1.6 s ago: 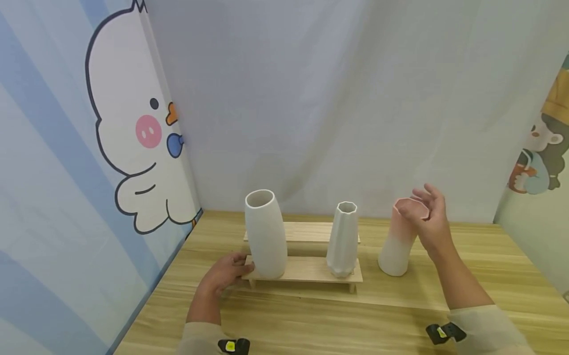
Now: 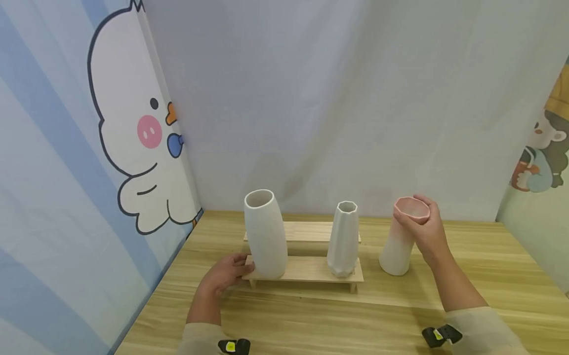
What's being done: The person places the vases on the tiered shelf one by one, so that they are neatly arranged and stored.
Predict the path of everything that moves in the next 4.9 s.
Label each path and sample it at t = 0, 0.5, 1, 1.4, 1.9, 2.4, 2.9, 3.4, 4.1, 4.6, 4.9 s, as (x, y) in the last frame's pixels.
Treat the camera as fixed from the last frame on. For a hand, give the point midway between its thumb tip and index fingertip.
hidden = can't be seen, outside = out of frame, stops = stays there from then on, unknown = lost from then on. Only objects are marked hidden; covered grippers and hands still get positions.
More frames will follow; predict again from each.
pink and white gradient vase: (402, 237) (402, 237) (402, 237) (403, 236) (404, 234) (404, 228) (402, 217) (397, 208) (381, 192) (366, 184) (359, 183)
right hand: (396, 202) (395, 202) (395, 202) (397, 201) (398, 197) (398, 191) (396, 179) (390, 169) (375, 153) (360, 145) (352, 144)

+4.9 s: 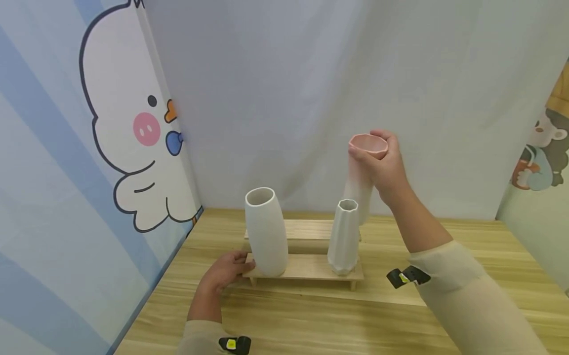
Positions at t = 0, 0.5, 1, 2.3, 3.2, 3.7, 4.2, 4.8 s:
pink and white gradient vase: (360, 181) (348, 183) (344, 187) (342, 193) stops
right hand: (353, 142) (342, 144) (337, 148) (335, 159) (335, 158) (335, 158) (338, 156) (347, 152)

